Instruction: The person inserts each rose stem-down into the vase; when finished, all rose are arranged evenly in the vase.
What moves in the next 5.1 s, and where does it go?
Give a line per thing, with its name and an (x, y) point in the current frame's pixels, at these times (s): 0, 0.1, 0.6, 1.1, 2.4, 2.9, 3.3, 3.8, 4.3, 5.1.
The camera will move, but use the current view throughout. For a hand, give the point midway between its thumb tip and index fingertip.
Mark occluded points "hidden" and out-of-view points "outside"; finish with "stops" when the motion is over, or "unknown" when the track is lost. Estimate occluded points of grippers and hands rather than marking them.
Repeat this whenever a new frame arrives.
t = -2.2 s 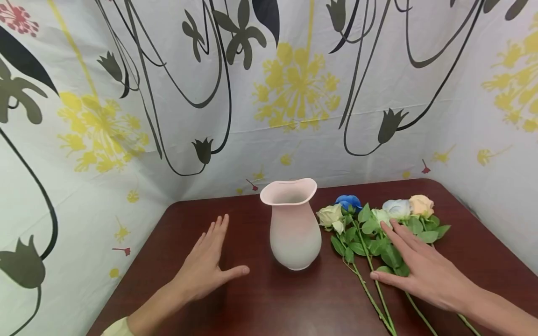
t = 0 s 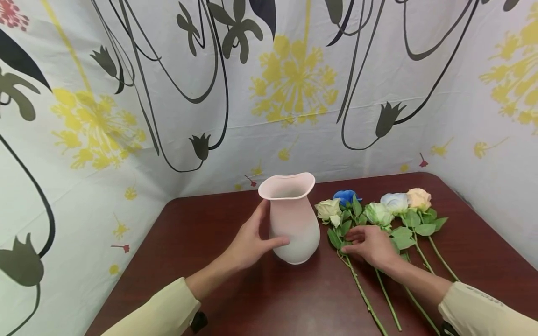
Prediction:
cream rose: (341, 242) (341, 242) (339, 242) (337, 240) (339, 232) (341, 226) (345, 218) (352, 209) (360, 197) (381, 171)
right hand: (348, 243) (346, 244) (345, 245) (345, 246) (348, 236) (352, 231) (356, 225) (360, 214) (365, 202) (387, 171)

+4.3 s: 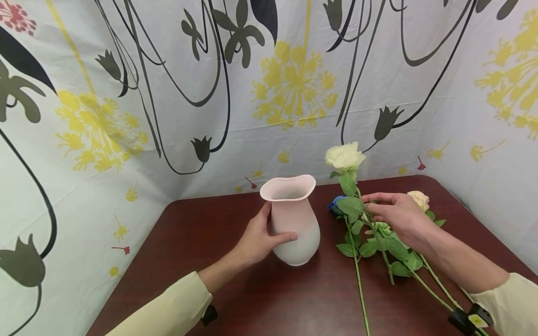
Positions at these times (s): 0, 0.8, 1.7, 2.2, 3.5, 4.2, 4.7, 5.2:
cream rose: (360, 198) (380, 173) (404, 147) (414, 123) (369, 130) (333, 146) (319, 150) (281, 173)
right hand: (365, 203) (386, 173) (414, 139) (423, 116) (373, 125) (337, 139) (323, 147) (289, 171)

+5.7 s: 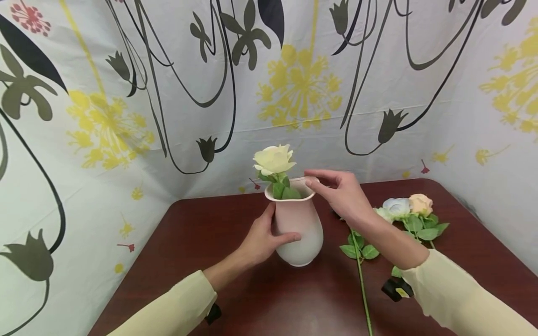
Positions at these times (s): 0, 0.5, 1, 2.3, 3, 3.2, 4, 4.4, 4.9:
right hand: (310, 176) (331, 175) (345, 182) (362, 219) (365, 229) (365, 231) (359, 238) stops

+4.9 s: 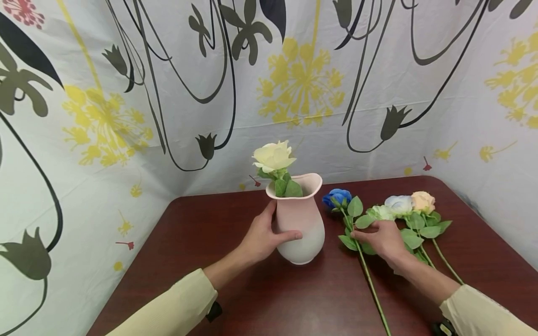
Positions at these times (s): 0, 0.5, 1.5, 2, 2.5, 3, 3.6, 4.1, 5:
blue rose: (353, 231) (353, 220) (364, 198) (370, 185) (375, 161) (378, 135) (396, 119) (409, 111) (379, 129)
right hand: (359, 236) (358, 221) (369, 197) (375, 184) (380, 160) (383, 133) (402, 115) (416, 106) (383, 126)

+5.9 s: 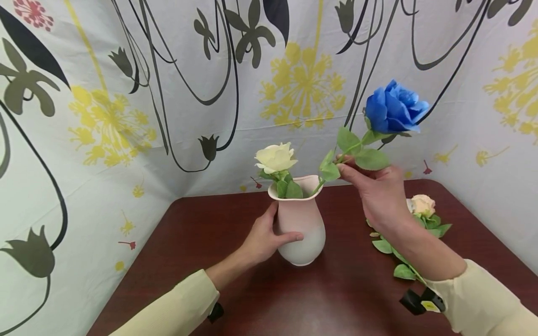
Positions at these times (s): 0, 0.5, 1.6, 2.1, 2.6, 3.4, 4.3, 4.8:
blue rose: (339, 161) (326, 168) (292, 188) (279, 188) (274, 186) (281, 185) stops
right hand: (345, 159) (331, 168) (302, 191) (295, 192) (286, 198) (291, 203) (320, 185) (340, 185)

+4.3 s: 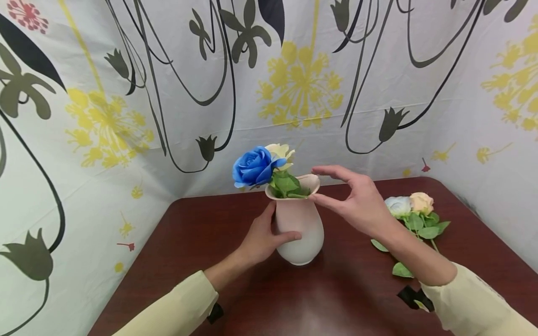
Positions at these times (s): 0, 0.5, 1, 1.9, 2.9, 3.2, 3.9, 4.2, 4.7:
right hand: (317, 184) (336, 184) (363, 190) (397, 221) (406, 246) (405, 250) (405, 251) (406, 248) (405, 243)

